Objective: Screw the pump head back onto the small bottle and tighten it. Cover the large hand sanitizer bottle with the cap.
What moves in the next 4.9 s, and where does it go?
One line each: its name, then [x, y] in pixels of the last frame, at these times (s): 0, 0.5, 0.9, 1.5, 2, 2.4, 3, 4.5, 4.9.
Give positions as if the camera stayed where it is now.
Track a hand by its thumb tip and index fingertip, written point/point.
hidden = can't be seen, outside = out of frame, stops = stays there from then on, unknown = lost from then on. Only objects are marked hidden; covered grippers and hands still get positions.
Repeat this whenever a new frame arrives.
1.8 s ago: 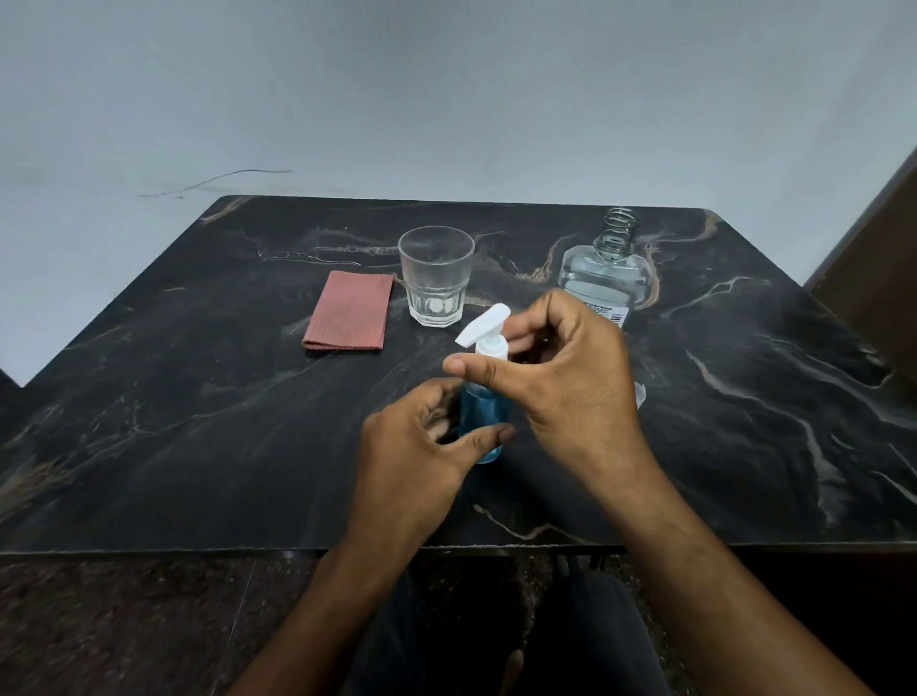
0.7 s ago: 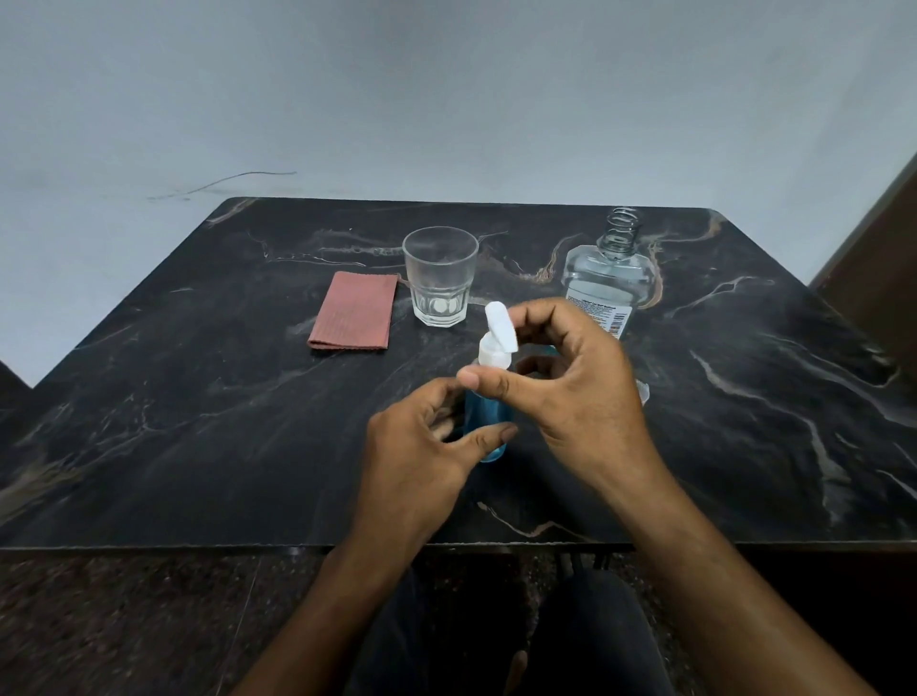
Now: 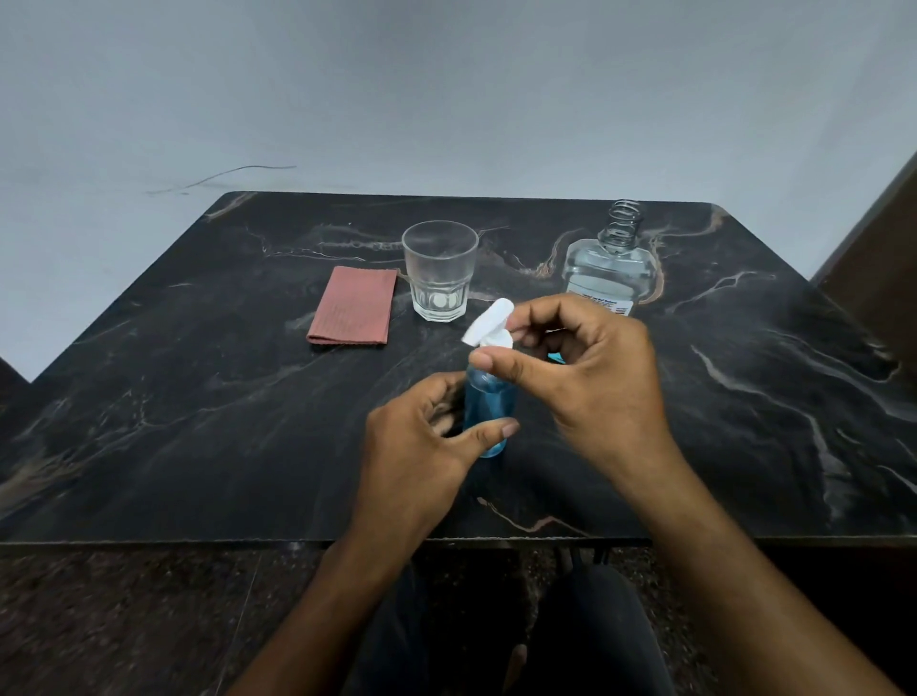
white pump head: [493, 329] [494, 322] [497, 319] [496, 318] [496, 321] [496, 322] [428, 270] stops
small bottle of blue liquid: [489, 406] [488, 406] [489, 405] [486, 406] [486, 406] [484, 408] [435, 355] stops
large clear sanitizer bottle: [608, 283] [608, 283] [608, 283] [608, 283] [608, 283] [608, 283] [608, 283] [621, 300] [623, 313]
translucent bottle cap: [648, 391] [648, 391] [648, 391] [648, 391] [648, 391] [648, 391] [648, 391] [753, 208] [721, 190]
left hand: [512, 427]/[486, 373] [513, 429]/[489, 376] [515, 429]/[489, 375] [515, 426]/[487, 374] [511, 424]/[483, 375] [510, 425]/[485, 381] [462, 362]/[438, 333] [652, 311]/[585, 245] [651, 332]/[589, 262]
right hand: [479, 357]/[501, 325] [478, 363]/[494, 327] [473, 358]/[480, 333] [480, 358]/[479, 342] [469, 355]/[491, 352] [470, 366]/[485, 322] [587, 356]/[599, 364] [669, 256]/[672, 211] [650, 229]/[629, 167]

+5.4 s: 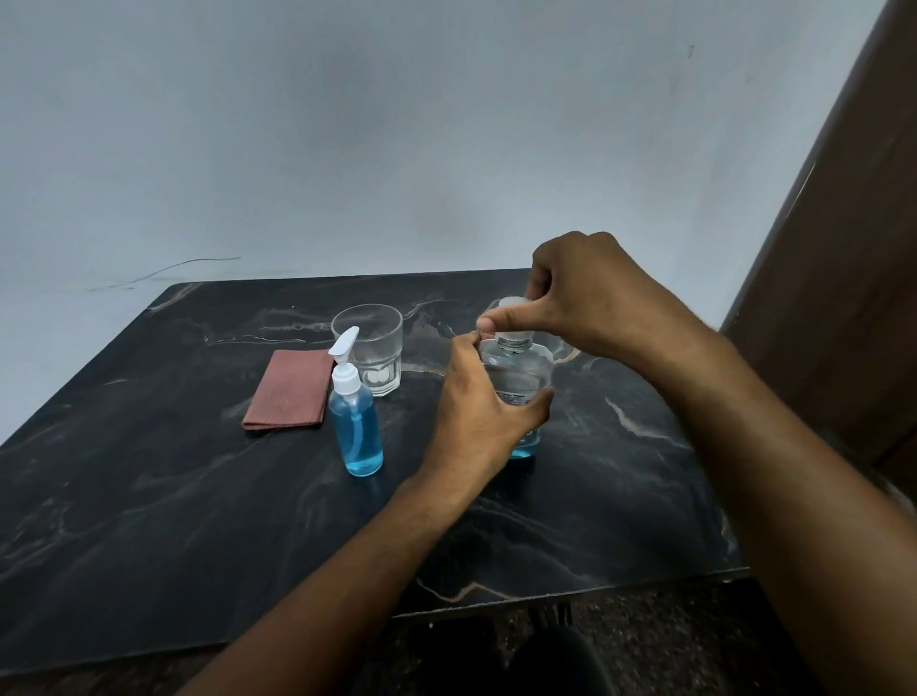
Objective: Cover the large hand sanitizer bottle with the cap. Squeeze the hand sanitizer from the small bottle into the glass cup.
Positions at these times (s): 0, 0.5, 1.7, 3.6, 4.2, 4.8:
white pump head: [344, 359] [344, 359] [344, 359] [351, 355] [426, 353] [434, 376]
small bottle of blue liquid: [357, 431] [357, 431] [357, 431] [357, 430] [460, 433] [478, 437]
large clear sanitizer bottle: [516, 385] [515, 385] [505, 387] [476, 321] stops
translucent bottle cap: [513, 316] [513, 316] [510, 320] [484, 265] stops
clear glass cup: [371, 349] [371, 349] [371, 349] [362, 351] [367, 398] [375, 406]
left hand: [552, 393]/[492, 335] [551, 392]/[492, 339] [531, 411]/[457, 322] [367, 351]/[359, 343] [385, 437]/[373, 360] [392, 448]/[381, 368]
right hand: [472, 325]/[537, 314] [496, 330]/[496, 291] [512, 390]/[508, 360] [326, 436]/[360, 370] [437, 439]/[431, 322] [449, 432]/[424, 356]

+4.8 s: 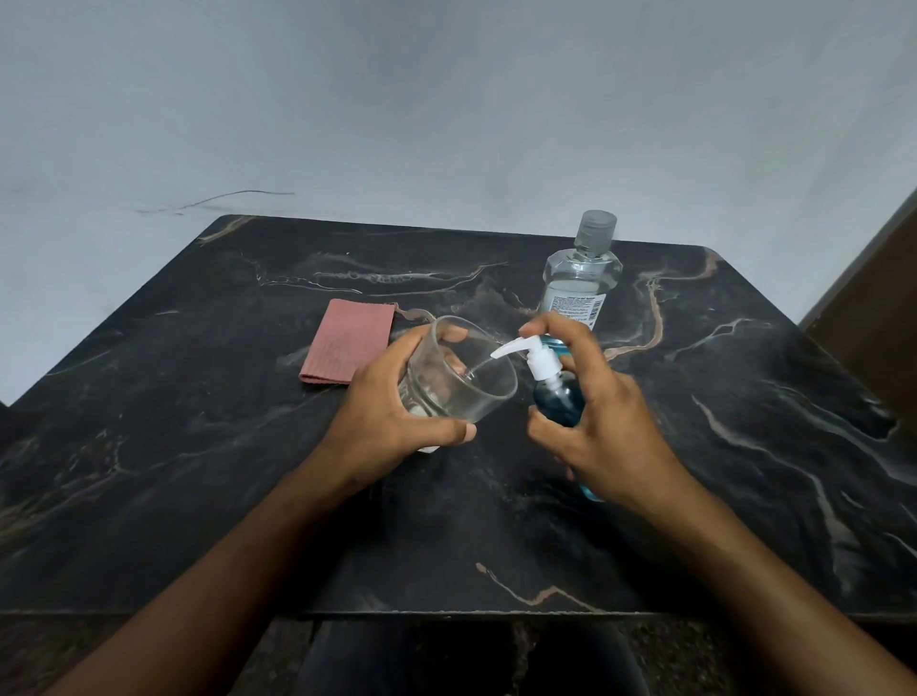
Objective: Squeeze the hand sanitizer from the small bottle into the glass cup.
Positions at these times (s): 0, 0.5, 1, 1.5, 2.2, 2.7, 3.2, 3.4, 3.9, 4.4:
white pump head: [536, 354] [538, 353] [541, 353] [544, 351] [539, 347] [541, 345] [544, 347] [546, 336] [568, 330] [590, 323]
clear glass cup: [456, 377] [456, 378] [455, 378] [454, 377] [455, 378] [455, 378] [454, 377] [453, 377] [436, 360] [435, 313]
left hand: [473, 428]/[464, 336] [473, 430]/[464, 336] [474, 427]/[462, 334] [475, 427]/[464, 334] [474, 426]/[461, 334] [475, 427]/[461, 337] [472, 427]/[460, 335] [470, 424]/[456, 335] [479, 388]/[429, 318] [477, 330]/[419, 279]
right hand: [535, 417]/[524, 330] [533, 421]/[524, 329] [535, 422]/[527, 332] [533, 420]/[529, 329] [527, 420]/[529, 317] [533, 418]/[530, 316] [533, 416]/[533, 324] [531, 411]/[543, 297] [535, 405]/[572, 293] [552, 395]/[574, 303]

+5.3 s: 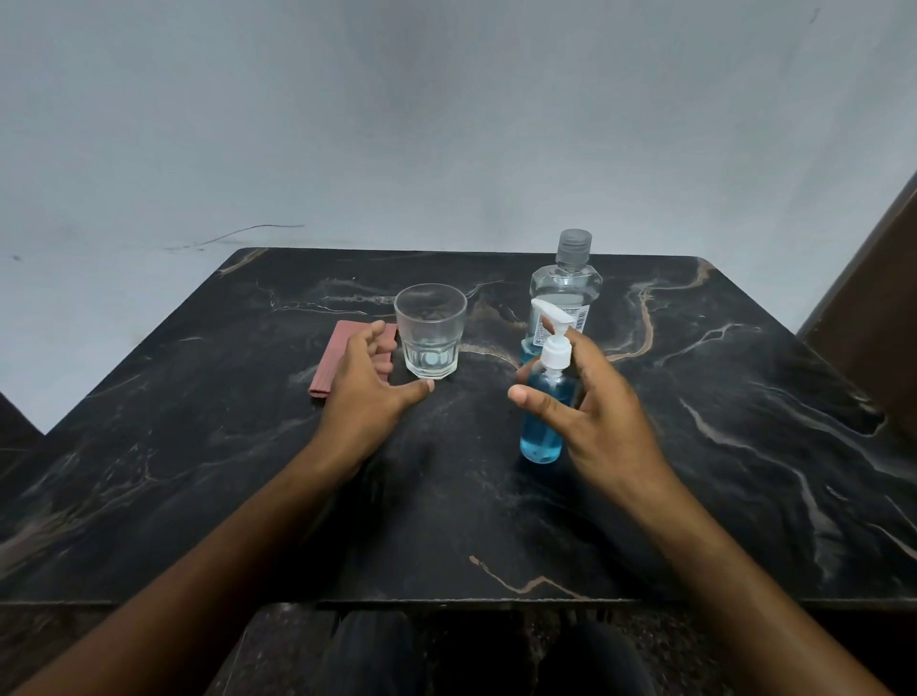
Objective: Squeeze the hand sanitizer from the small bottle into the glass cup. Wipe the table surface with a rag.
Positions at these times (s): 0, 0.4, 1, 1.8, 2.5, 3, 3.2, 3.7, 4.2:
white pump head: [557, 333] [531, 275] [500, 274] stops
small bottle of blue liquid: [546, 413] [514, 341] [494, 337] stops
folded pink rag: [340, 354] [340, 354] [340, 354] [342, 358] [501, 445] [449, 445] [544, 443] [449, 456] [484, 460]
left hand: [434, 383]/[383, 324] [412, 397]/[382, 349] [389, 395]/[369, 350] [298, 435]/[304, 393] [415, 440]/[405, 397] [420, 438]/[413, 389] [428, 448]/[411, 392] [400, 446]/[392, 400] [408, 453]/[399, 402]
right hand: [512, 391]/[534, 331] [492, 329]/[514, 294] [482, 324]/[497, 301] [301, 395]/[331, 350] [499, 477]/[487, 427] [416, 492]/[416, 431] [527, 480]/[518, 424] [412, 508]/[412, 443] [434, 517]/[440, 453]

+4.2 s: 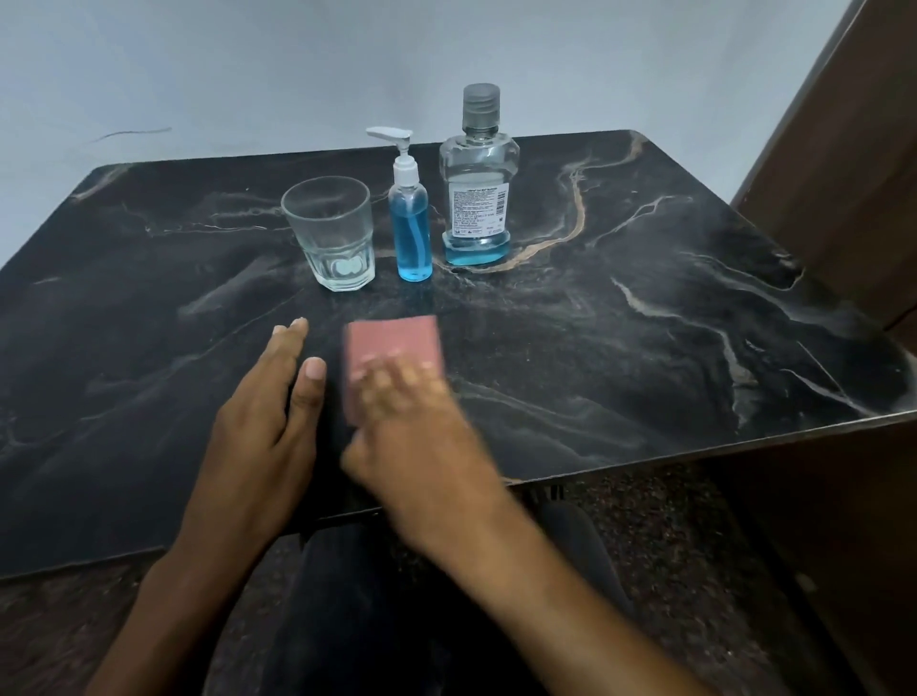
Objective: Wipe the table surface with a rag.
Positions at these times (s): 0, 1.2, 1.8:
folded pink rag: [393, 359] [353, 349] [171, 228]
left hand: [313, 367]/[301, 315] [266, 346]/[257, 307] [121, 294]/[107, 271]
right hand: [362, 431]/[362, 365] [364, 299]/[355, 348] [166, 198]/[184, 217]

